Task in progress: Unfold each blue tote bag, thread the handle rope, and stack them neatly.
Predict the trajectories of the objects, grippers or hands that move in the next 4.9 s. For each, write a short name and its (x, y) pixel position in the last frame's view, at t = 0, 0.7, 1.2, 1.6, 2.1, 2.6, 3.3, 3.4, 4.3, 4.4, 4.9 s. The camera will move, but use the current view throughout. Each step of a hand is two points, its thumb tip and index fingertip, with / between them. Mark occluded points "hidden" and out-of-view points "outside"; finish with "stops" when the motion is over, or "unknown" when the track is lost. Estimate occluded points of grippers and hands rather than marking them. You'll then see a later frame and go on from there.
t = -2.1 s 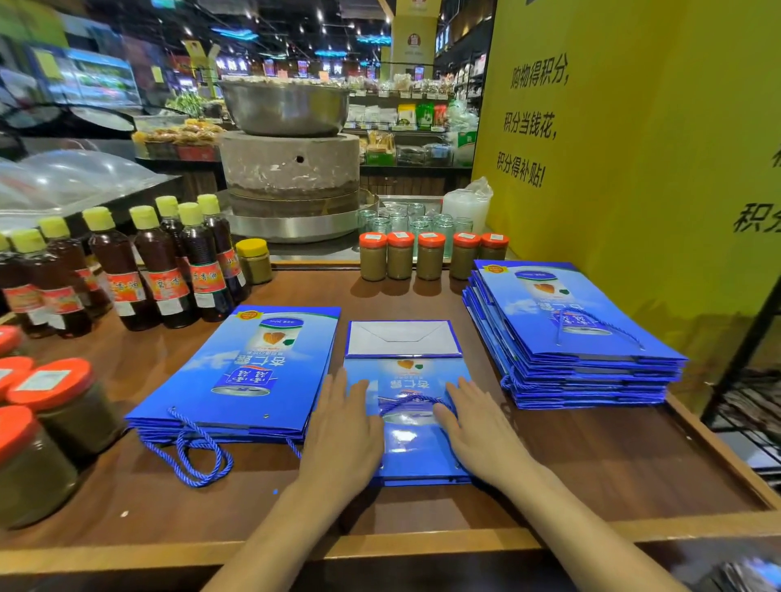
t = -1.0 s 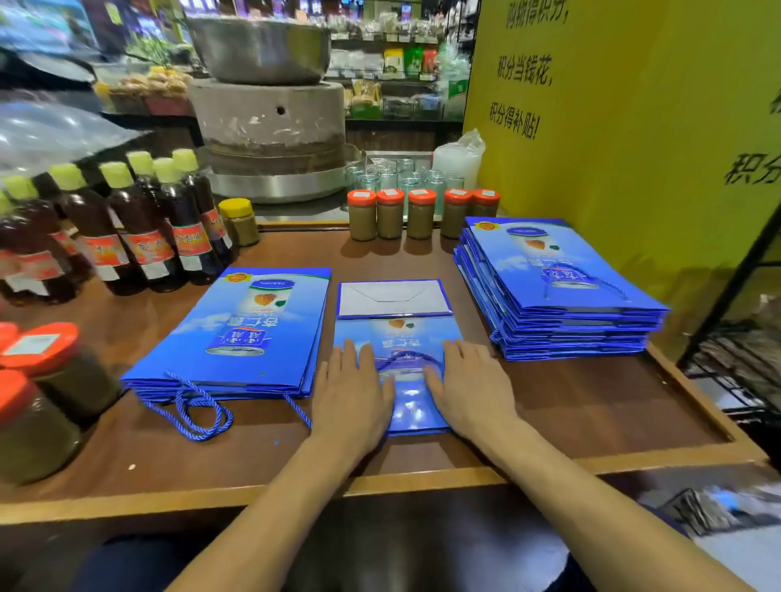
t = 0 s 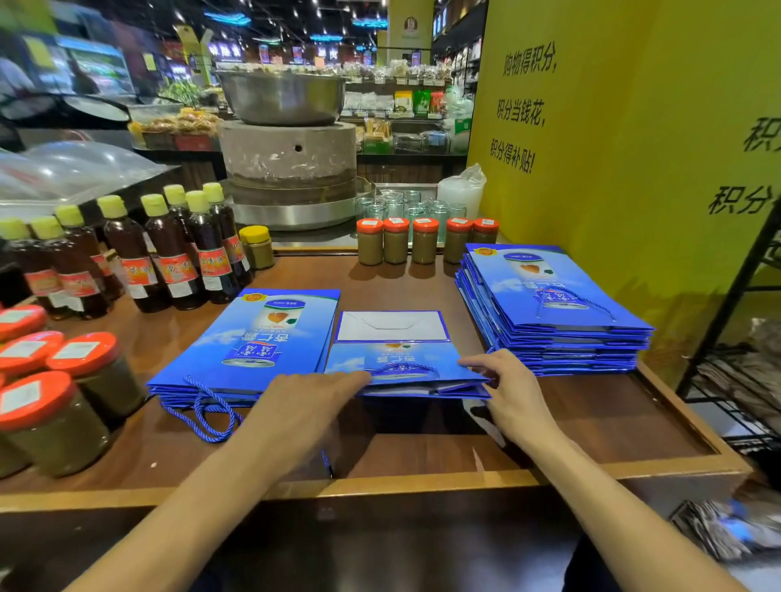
blue tote bag with rope handles: (400, 356) (393, 266) (406, 372) (407, 332) (521, 255) (555, 285) (547, 285) (545, 283) (555, 277) stops
left hand: (338, 405)/(375, 366) (334, 273)/(326, 247) (369, 376)/(360, 375) (376, 342)/(360, 322) (483, 257)/(474, 246) (528, 289)/(508, 280) (509, 286)/(504, 294) (520, 285)/(510, 290) (542, 292)/(518, 281) (521, 304)/(503, 304) (527, 313)/(499, 299)
right hand: (477, 389)/(460, 365) (446, 324)/(442, 302) (456, 383)/(449, 376) (457, 342)/(459, 341) (574, 264)/(588, 271) (600, 288)/(613, 288) (589, 283)/(599, 282) (578, 289)/(586, 285) (622, 271)/(622, 283) (638, 285)/(615, 306) (643, 312)/(636, 313)

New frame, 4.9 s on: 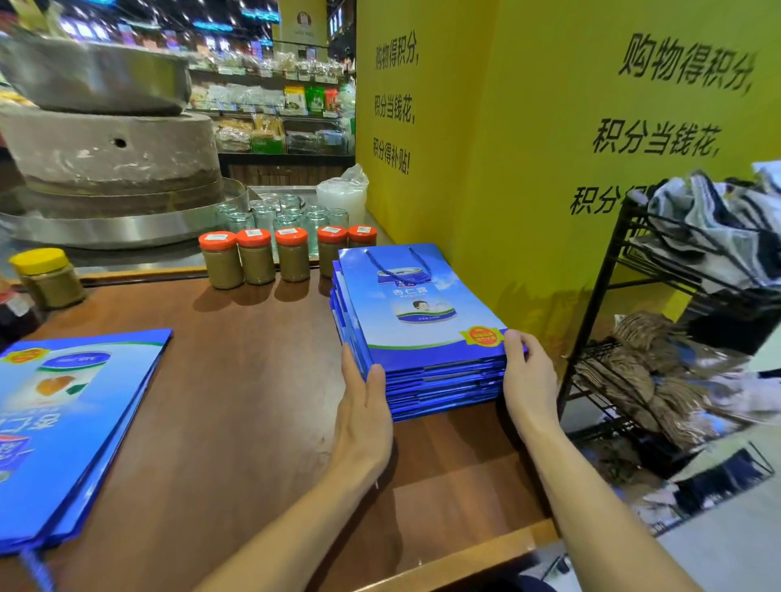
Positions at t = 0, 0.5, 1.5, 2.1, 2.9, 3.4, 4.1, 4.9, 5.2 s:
blue tote bag with rope handles: (419, 303) (419, 303) (419, 303) (419, 303) (397, 296) (418, 302) stops
blue tote bag with rope handles: (32, 421) (32, 421) (32, 421) (32, 421) (32, 421) (32, 421) (32, 421) (66, 414) (68, 419)
left hand: (380, 352)/(354, 332) (398, 415)/(384, 326) (403, 412)/(378, 329) (351, 310)/(338, 312) (399, 364)/(370, 325) (400, 366)/(385, 354) (272, 315)/(275, 318) outside (20, 481)/outside
right hand: (514, 330)/(509, 329) (496, 404)/(487, 320) (493, 398)/(483, 324) (466, 317)/(487, 310) (462, 331)/(483, 325) (485, 357)/(507, 358) (392, 308)/(406, 303) (65, 472)/(117, 436) (67, 479)/(97, 474)

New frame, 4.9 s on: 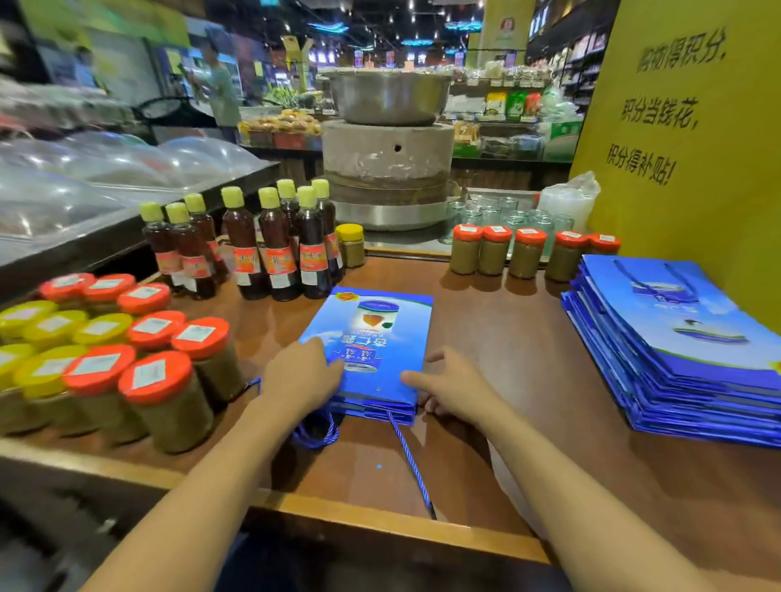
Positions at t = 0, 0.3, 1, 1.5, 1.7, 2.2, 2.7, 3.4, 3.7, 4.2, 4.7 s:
blue tote bag with rope handles: (364, 343) (369, 347) (444, 334) (459, 346) (463, 345) (467, 343) (471, 340) (461, 344) (454, 344) stops
left hand: (337, 360)/(318, 357) (386, 376)/(355, 376) (365, 344)/(374, 315) (395, 319)/(401, 312) (414, 303)/(423, 294) (455, 323)/(454, 307) (453, 320)/(448, 314) (435, 309)/(430, 305) (427, 315)/(421, 312) (448, 401)/(452, 380) (452, 391)/(452, 383)
right hand: (406, 380)/(427, 367) (411, 385)/(418, 389) (498, 375)/(499, 371) (491, 362)/(515, 367) (453, 345)/(469, 362) (422, 372)/(430, 383) (421, 369)/(426, 387) (431, 365)/(451, 379) (450, 368)/(461, 364) (471, 379)/(470, 385) (472, 383)/(475, 389)

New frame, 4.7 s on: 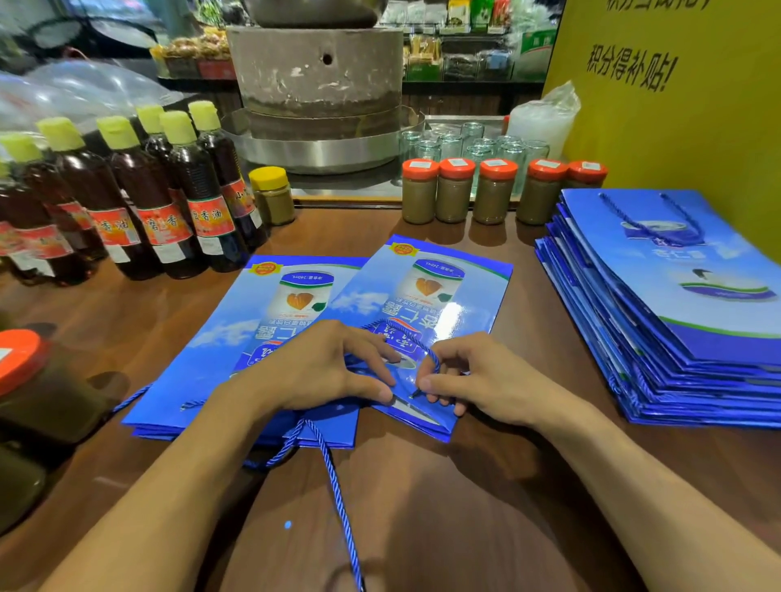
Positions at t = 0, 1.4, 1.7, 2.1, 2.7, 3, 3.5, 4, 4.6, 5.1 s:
blue tote bag with rope handles: (405, 323) (403, 310) (406, 313) (409, 318) (420, 316) (421, 319) (415, 334) (423, 331) (421, 326) (424, 323)
left hand: (394, 397)/(394, 384) (412, 368)/(397, 371) (397, 370)/(390, 375) (392, 378)/(384, 384) (388, 358)/(384, 345) (389, 380)/(383, 376) (385, 387)/(350, 367) (409, 403)/(405, 382) (408, 398)/(426, 360) (423, 398)/(422, 365)
right hand: (422, 380)/(426, 387) (416, 361)/(424, 358) (413, 363)/(423, 362) (416, 371)/(422, 368) (413, 349)/(433, 365) (439, 321)/(449, 340) (417, 310)/(437, 329) (432, 286)/(437, 308) (443, 274)/(446, 292) (502, 298)/(514, 290)

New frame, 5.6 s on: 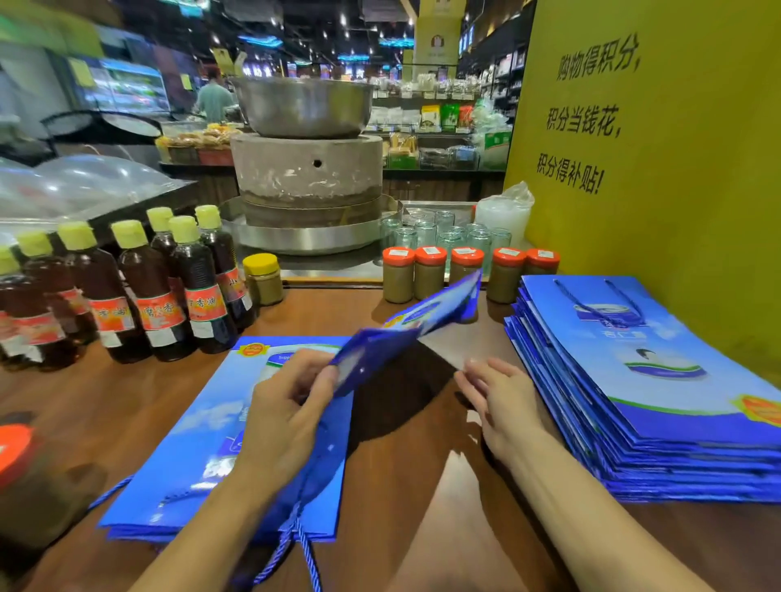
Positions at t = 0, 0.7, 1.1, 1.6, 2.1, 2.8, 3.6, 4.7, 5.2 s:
blue tote bag with rope handles: (397, 332) (366, 379) (377, 404) (375, 404) (378, 418) (402, 436) (426, 442) stops
left hand: (337, 365)/(344, 369) (270, 360)/(279, 349) (287, 393)/(270, 398) (297, 404)/(277, 399) (303, 409)/(282, 403) (326, 421)/(310, 409) (319, 444)/(329, 413) (321, 446)/(326, 416) (323, 423)/(326, 412)
right hand: (467, 367)/(487, 360) (430, 391)/(463, 370) (413, 394)/(425, 394) outside/(358, 550) (377, 406)/(397, 419) (451, 347)/(454, 349) (350, 420)/(351, 423) (340, 434)/(348, 435) (330, 461)/(336, 439)

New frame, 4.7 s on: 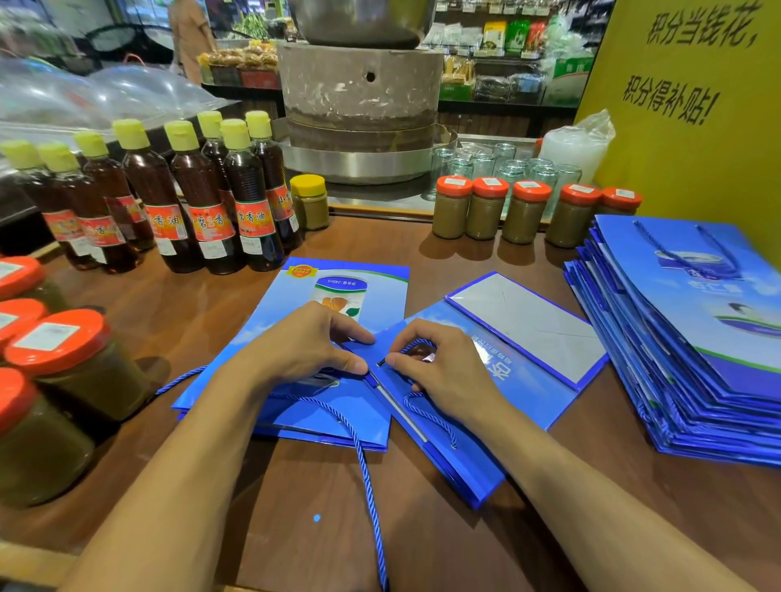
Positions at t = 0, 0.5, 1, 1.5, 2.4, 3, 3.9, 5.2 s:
blue tote bag with rope handles: (478, 376) (479, 373) (480, 370) (479, 370) (476, 377) (486, 378) (494, 395) (506, 441)
left hand: (369, 366)/(374, 338) (372, 344)/(374, 335) (388, 353)/(379, 356) (376, 368)/(366, 366) (397, 353)/(375, 362) (410, 404)/(405, 327) (450, 410)/(390, 397) (452, 483)/(416, 436)
right hand: (389, 357)/(398, 358) (380, 379)/(386, 359) (404, 365)/(393, 354) (405, 364)/(398, 354) (444, 322)/(437, 306) (476, 327)/(478, 321) (536, 427)/(579, 418) (577, 531)/(586, 465)

